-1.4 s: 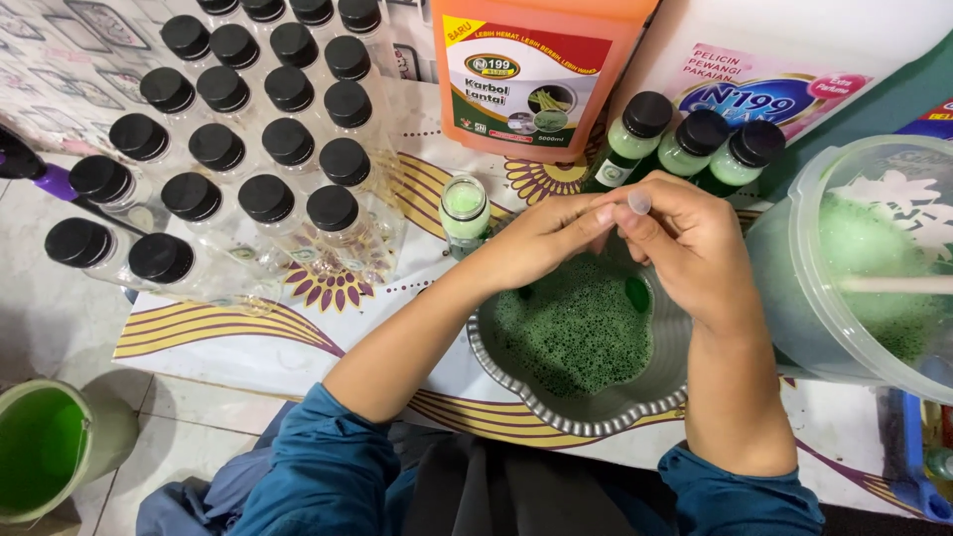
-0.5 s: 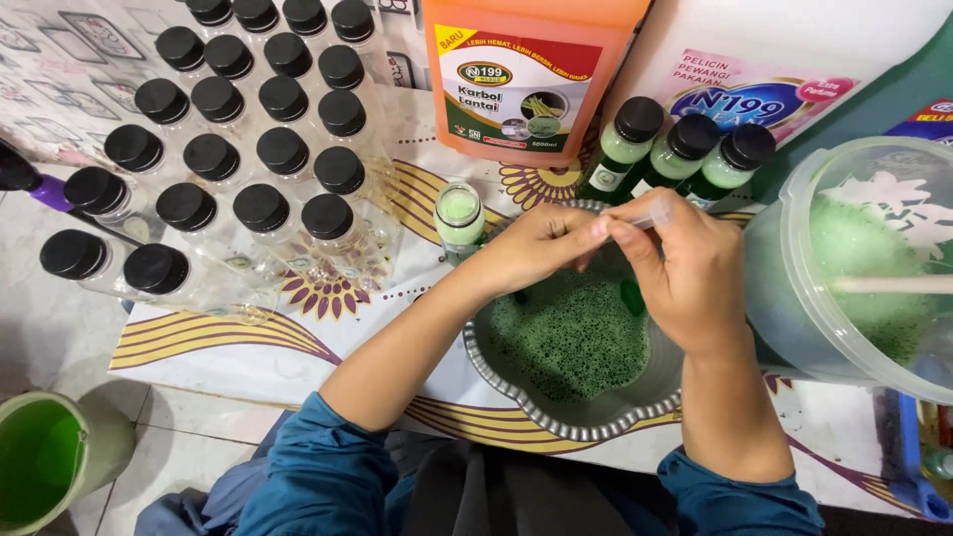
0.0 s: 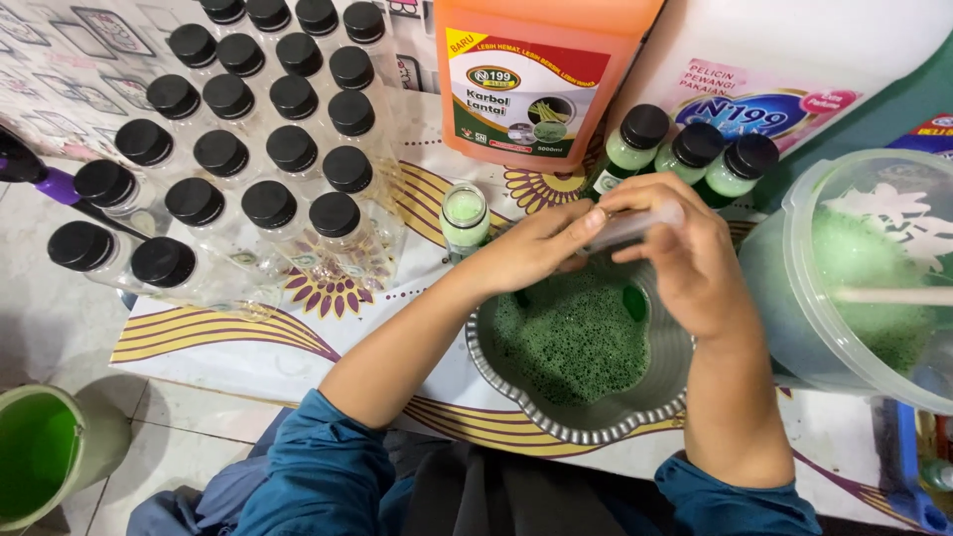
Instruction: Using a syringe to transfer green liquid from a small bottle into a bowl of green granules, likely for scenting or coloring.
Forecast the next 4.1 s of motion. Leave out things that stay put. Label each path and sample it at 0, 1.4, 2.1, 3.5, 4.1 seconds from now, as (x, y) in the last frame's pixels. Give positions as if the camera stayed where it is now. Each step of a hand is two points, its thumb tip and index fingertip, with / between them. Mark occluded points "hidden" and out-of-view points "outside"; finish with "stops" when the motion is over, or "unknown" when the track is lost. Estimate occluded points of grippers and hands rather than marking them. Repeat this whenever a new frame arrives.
clear plastic syringe with tube: (614, 235) (648, 203) (574, 215) (533, 220) (663, 209)
left hand: (602, 212)/(604, 252) (486, 185)/(492, 163) (493, 220)/(505, 206) (487, 217)/(505, 208) (498, 247)/(467, 149)
right hand: (665, 223)/(606, 202) (871, 205)/(658, 181) (715, 187)/(569, 193) (578, 215)/(572, 212) (749, 200)/(706, 192)

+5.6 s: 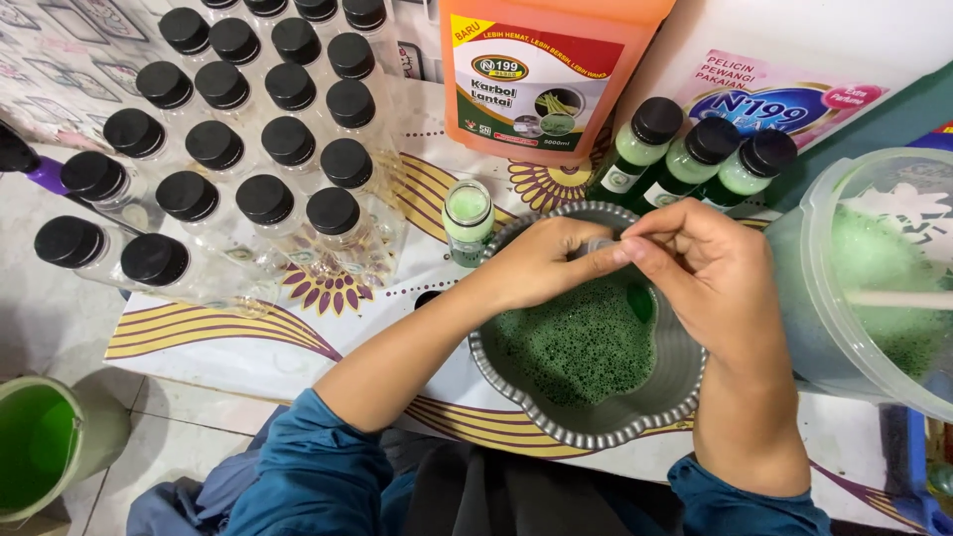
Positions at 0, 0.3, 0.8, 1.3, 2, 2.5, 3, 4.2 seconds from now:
clear plastic syringe with tube: (599, 249) (595, 260) (612, 245) (604, 250) (609, 264) (691, 223) (620, 217) (574, 228)
left hand: (628, 253)/(604, 280) (630, 274)/(578, 290) (615, 253)/(620, 269) (620, 260)/(600, 261) (535, 296)/(597, 217) (507, 200)/(546, 163) (508, 218)/(521, 193) (507, 221)/(520, 198)
right hand: (627, 242)/(621, 234) (643, 265)/(646, 255) (675, 231)/(626, 232) (679, 232)/(630, 240) (711, 232)/(615, 248) (935, 247)/(730, 222) (773, 188)/(633, 201) (656, 245)/(634, 237)

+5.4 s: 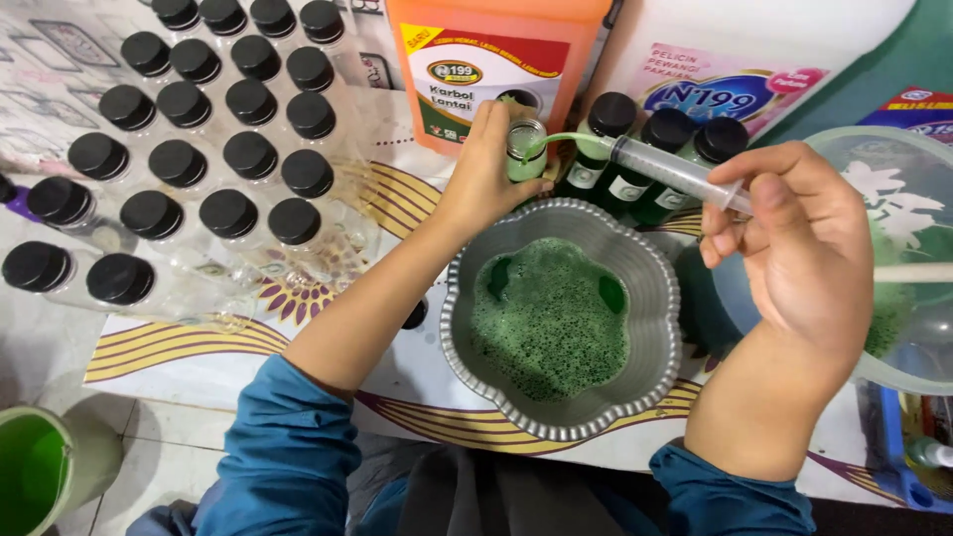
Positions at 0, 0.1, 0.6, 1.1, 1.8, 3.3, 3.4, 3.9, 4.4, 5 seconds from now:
clear plastic syringe with tube: (677, 173) (681, 169) (696, 164) (694, 191) (619, 273) (572, 273) (574, 270) (587, 261) (601, 245) (607, 248)
small uncapped bottle of green liquid: (526, 156) (540, 152) (547, 139) (553, 136) (556, 132) (431, 219) (432, 219) (436, 226) stops
left hand: (545, 187)/(531, 111) (558, 183)/(541, 110) (550, 169)/(552, 93) (557, 165)/(555, 81) (555, 164)/(549, 86) (432, 249)/(416, 170) (438, 252)/(412, 169) (537, 291)/(539, 220) (590, 254)/(613, 268) (590, 261)/(631, 256)
right hand: (769, 181)/(729, 174) (774, 180)/(731, 174) (785, 182)/(747, 173) (773, 185)/(738, 189) (643, 283)/(630, 281) (630, 283)/(607, 282) (638, 276)/(615, 275) (656, 246)/(627, 254) (612, 233)/(617, 224) (580, 242)/(607, 236)

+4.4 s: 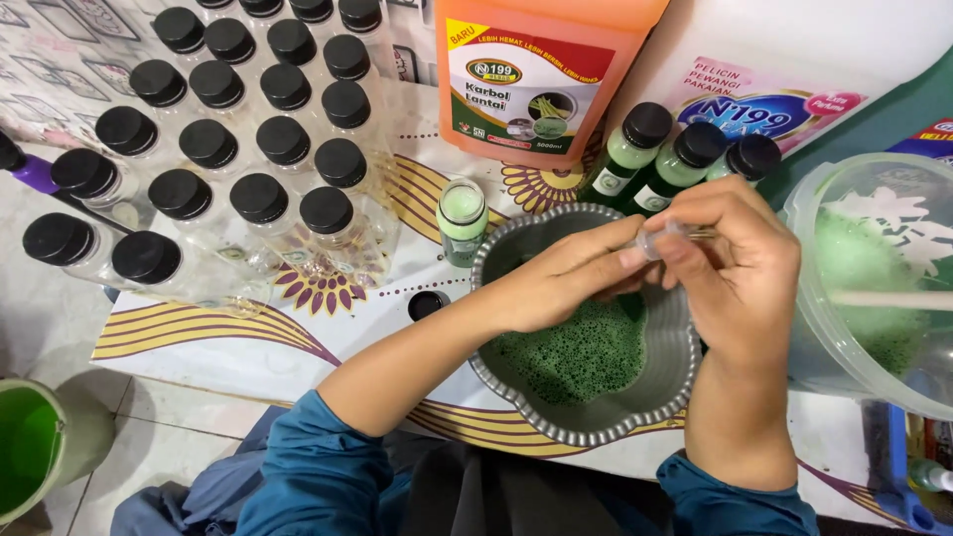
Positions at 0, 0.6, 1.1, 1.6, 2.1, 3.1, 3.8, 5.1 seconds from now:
clear plastic syringe with tube: (646, 244) (653, 248) (656, 263) (629, 276) (624, 266) (707, 232) (727, 277) outside
left hand: (638, 253)/(657, 268) (632, 261)/(672, 257) (643, 273)/(678, 258) (610, 248)/(622, 241) (613, 256)/(644, 230) (569, 276)/(593, 212) (594, 278)/(623, 201) outside
right hand: (659, 233)/(662, 225) (629, 241)/(654, 236) (674, 274)/(683, 242) (696, 269)/(611, 245) (646, 251)/(631, 254) (813, 201)/(763, 200) (789, 266)/(766, 245) outside

